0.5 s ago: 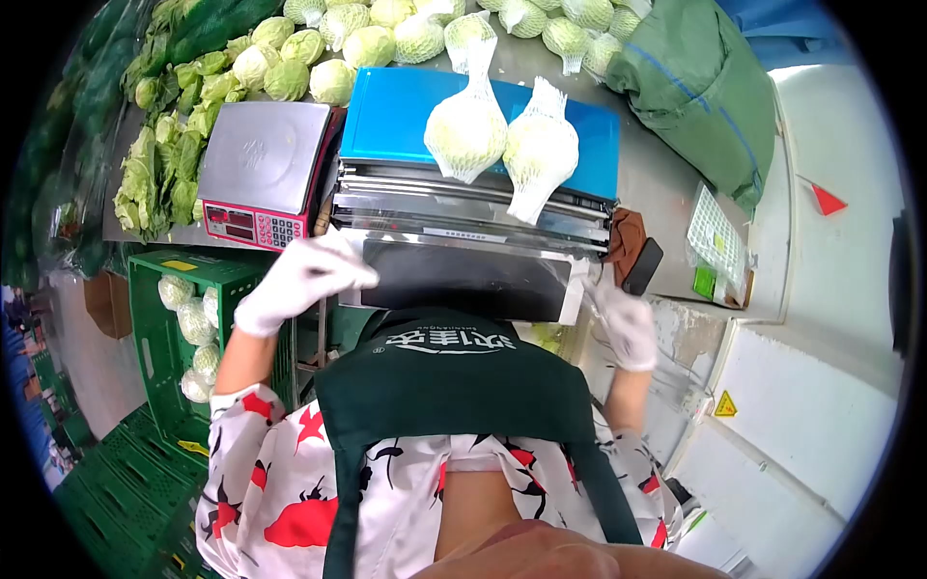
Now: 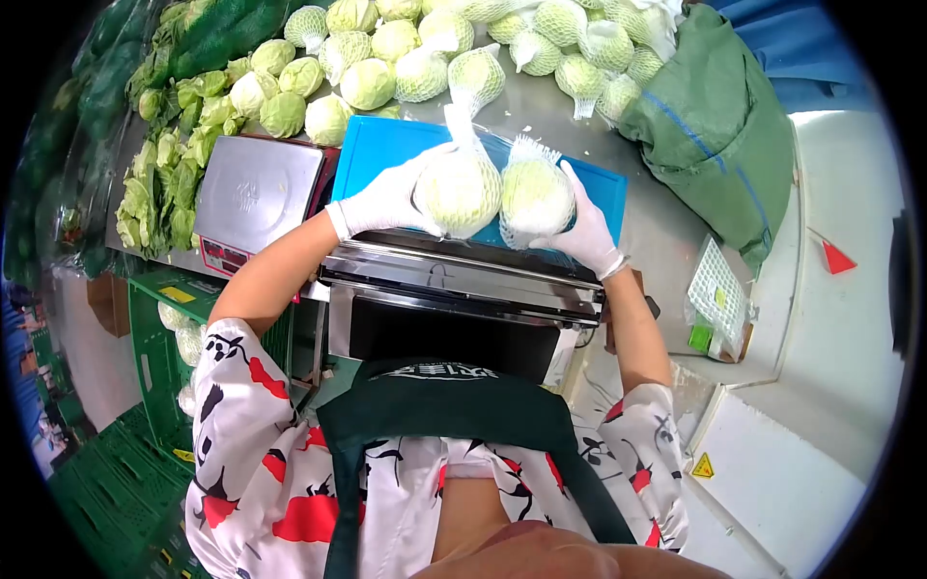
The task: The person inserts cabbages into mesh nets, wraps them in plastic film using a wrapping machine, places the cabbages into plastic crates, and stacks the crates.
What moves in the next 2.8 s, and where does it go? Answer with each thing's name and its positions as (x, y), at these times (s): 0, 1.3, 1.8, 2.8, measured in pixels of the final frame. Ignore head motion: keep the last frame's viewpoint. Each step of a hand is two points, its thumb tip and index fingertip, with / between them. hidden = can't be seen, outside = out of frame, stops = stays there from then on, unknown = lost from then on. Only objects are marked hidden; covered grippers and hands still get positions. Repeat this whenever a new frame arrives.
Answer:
cabbage in white mesh net: (459, 190) (407, 351) (415, 376) (266, 350)
cabbage in white mesh net: (536, 195) (475, 353) (478, 388) (296, 418)
clear plastic wrapping film: hidden (439, 349) (439, 379) (283, 366)
left hand: (441, 236)/(455, 146) (386, 379)/(394, 353) (368, 384)/(374, 380) (211, 356)/(235, 322)
right hand: (532, 244)/(563, 164) (510, 384)/(510, 369) (504, 400)/(505, 396) (313, 389)/(307, 339)

